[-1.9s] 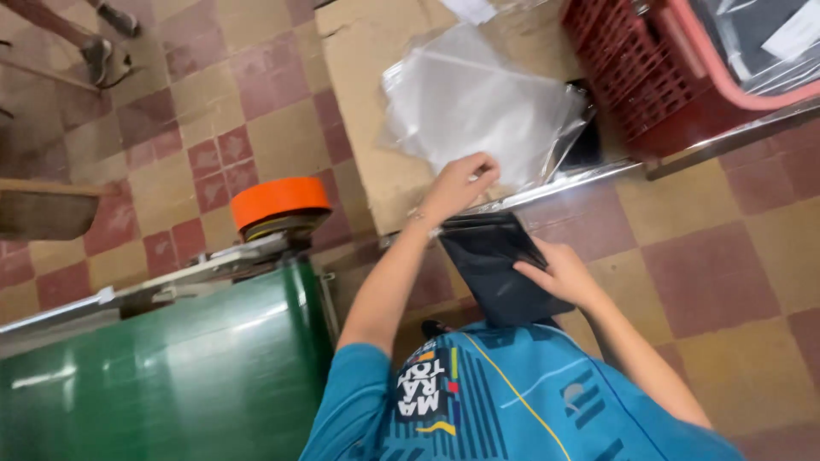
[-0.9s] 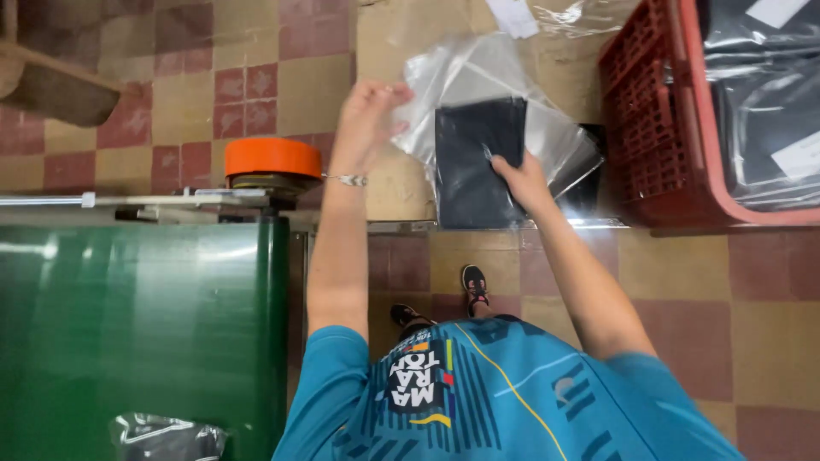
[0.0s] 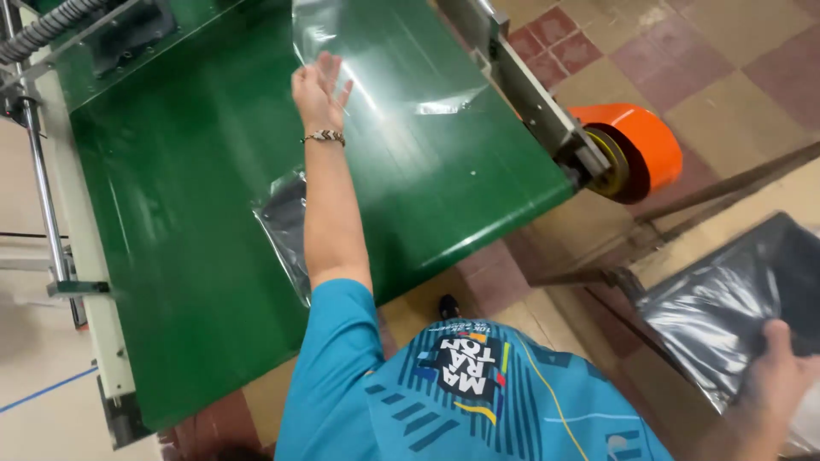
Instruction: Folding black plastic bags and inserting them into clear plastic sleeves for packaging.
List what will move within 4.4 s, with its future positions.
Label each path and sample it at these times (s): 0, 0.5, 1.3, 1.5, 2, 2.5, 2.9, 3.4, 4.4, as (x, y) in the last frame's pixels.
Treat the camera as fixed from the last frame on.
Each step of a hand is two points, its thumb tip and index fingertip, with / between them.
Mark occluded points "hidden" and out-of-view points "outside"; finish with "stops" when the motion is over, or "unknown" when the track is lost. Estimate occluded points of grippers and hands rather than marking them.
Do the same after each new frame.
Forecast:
folded black plastic bag: (733, 307) (557, 232) (488, 234) (487, 237) (452, 239) (446, 222) (451, 212) (445, 179) (446, 158)
clear plastic sleeve: (384, 58) (412, 96) (424, 141) (423, 141) (418, 129) (415, 128) (418, 144) (432, 160) (450, 167)
left hand: (307, 68)/(315, 66) (456, 169)/(456, 164) (447, 207)/(439, 203) (446, 203)/(441, 198) (454, 192)/(451, 180) (458, 196)/(450, 182) (407, 208)/(401, 207) (401, 199)/(397, 197) (484, 223)/(484, 222)
right hand: (771, 322)/(784, 316) (576, 240)/(583, 234) (507, 241)/(509, 241) (506, 245)/(511, 245) (465, 237)/(473, 232) (459, 209)/(476, 202) (474, 177)/(478, 184) (490, 159)/(498, 174) outside

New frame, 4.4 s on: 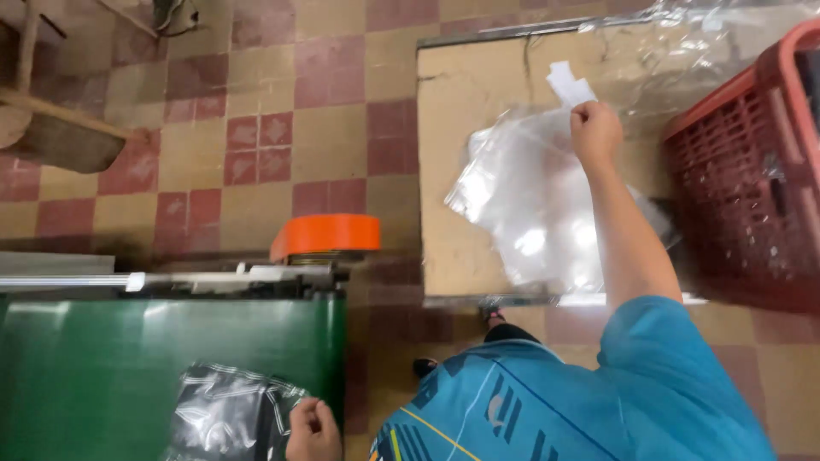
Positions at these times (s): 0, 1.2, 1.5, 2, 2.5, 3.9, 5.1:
small white paper label: hidden (579, 89) (607, 78) (457, 202) (466, 218) (495, 195) (536, 175)
left hand: (317, 402)/(317, 401) (399, 343)/(399, 341) (396, 347)/(396, 347) (470, 229)/(449, 218) (472, 240)/(457, 222) (500, 222)/(487, 212) (478, 156)/(470, 156)
right hand: (580, 118)/(575, 116) (583, 107)/(584, 100) (606, 89)/(605, 77) (461, 219)/(462, 210) (469, 240)/(464, 226) (491, 217)/(501, 209) (539, 177)/(549, 182)

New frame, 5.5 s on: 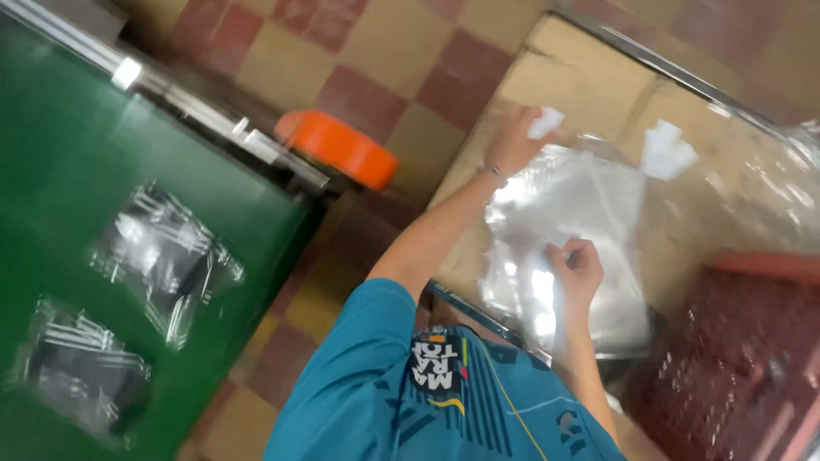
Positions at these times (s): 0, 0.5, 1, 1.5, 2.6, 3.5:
black bag in clear sleeve: (83, 371) (83, 371) (83, 371) (75, 374) (40, 393) (70, 380)
small white paper label: (543, 259) (320, 282) (207, 345) (140, 429) hidden (245, 335)
small white paper label: (441, 264) (301, 312) (185, 374) (116, 447) (90, 381) (57, 376)
left hand: (556, 134)/(541, 114) (263, 298)/(261, 295) (176, 312)/(179, 312) (94, 418)/(92, 417) (48, 451)/(62, 448) (208, 292)/(205, 299)
right hand: (552, 251)/(562, 255) (320, 294)/(322, 288) (214, 351)/(211, 348) (135, 426)/(132, 422) (108, 367)/(108, 360) (246, 327)/(245, 327)

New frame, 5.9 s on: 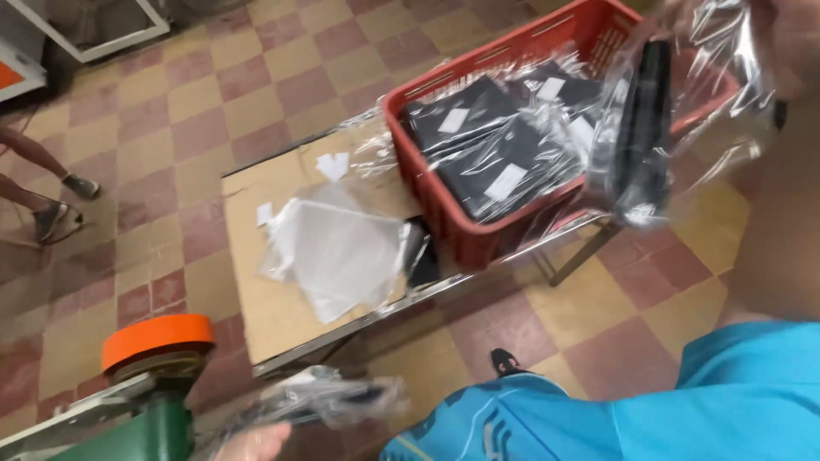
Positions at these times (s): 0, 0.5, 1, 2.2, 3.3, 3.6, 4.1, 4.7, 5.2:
folded black plastic bag: (638, 131) (636, 13) (532, 96) hidden hidden hidden hidden hidden hidden
clear plastic sleeve: (660, 115) outside (535, 94) hidden hidden hidden hidden hidden hidden
black bag in clear sleeve: (307, 403) (407, 300) (530, 164) hidden hidden hidden hidden hidden hidden
small white paper label: hidden (582, 61) (502, 116) hidden hidden hidden hidden hidden hidden
left hand: outside/(279, 429) (356, 319)/(389, 319) (555, 172)/(551, 159) (433, 376)/(432, 368) outside outside outside outside outside
right hand: (704, 5)/(682, 18) outside (559, 54)/(558, 52) unknown

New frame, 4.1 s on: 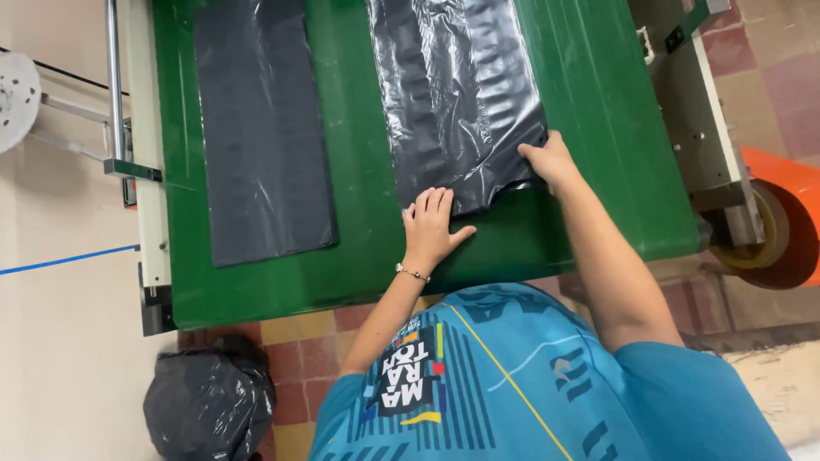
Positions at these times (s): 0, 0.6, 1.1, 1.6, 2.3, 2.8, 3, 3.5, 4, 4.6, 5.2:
glossy black plastic bag: (459, 96) (453, 93) (454, 92) (449, 82) (472, 124) (468, 144) (468, 143) (510, 164) (506, 171) stops
smooth black plastic bag: (263, 128) (263, 128) (263, 128) (263, 128) (263, 128) (263, 128) (263, 128) (263, 128) (263, 128) (265, 144) (271, 144)
left hand: (472, 230)/(450, 193) (417, 206)/(416, 199) (397, 126)/(384, 141) (393, 128)/(385, 139) (415, 119)/(410, 102) (457, 158)/(430, 122) (436, 207)/(419, 174) (455, 162)/(465, 183) (415, 178)/(405, 174) (334, 249)/(314, 228) (247, 257)/(244, 248)
right hand: (517, 145)/(543, 133) (590, 170)/(571, 192) (485, 38)/(527, 11) (492, 21)/(495, 13) (532, 118)/(513, 103) (485, 142)/(499, 105) (506, 158)/(513, 121) (524, 221)/(512, 216) (571, 187)/(574, 188) (334, 208)/(325, 194) (317, 215)/(305, 217)

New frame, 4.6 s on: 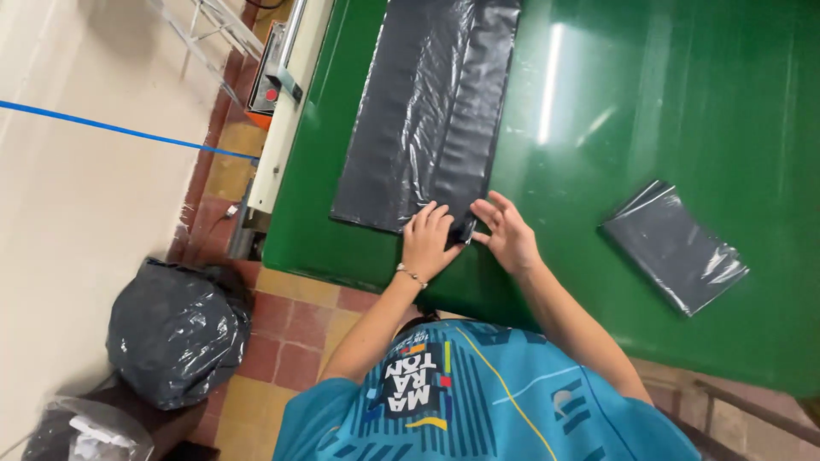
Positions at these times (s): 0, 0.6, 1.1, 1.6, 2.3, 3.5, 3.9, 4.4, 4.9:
smooth black plastic bag: (429, 113) (436, 115) (467, 155) (467, 158) (460, 187) (460, 196) (466, 224) (479, 230) (639, 245)
left hand: (460, 246)/(452, 219) (372, 218)/(375, 208) (405, 165)/(403, 163) (394, 159)/(396, 158) (389, 147)/(392, 147) (416, 248)/(409, 244) (449, 175)/(449, 208) (497, 205)/(494, 196) (661, 215)/(669, 190)
right hand: (503, 213)/(491, 193) (474, 210)/(463, 207) (532, 187)/(544, 186) (514, 99)/(549, 95) (519, 199)/(514, 193) (434, 262)/(432, 224) (493, 268)/(484, 269) (517, 259)/(515, 260) (720, 279)/(735, 289)

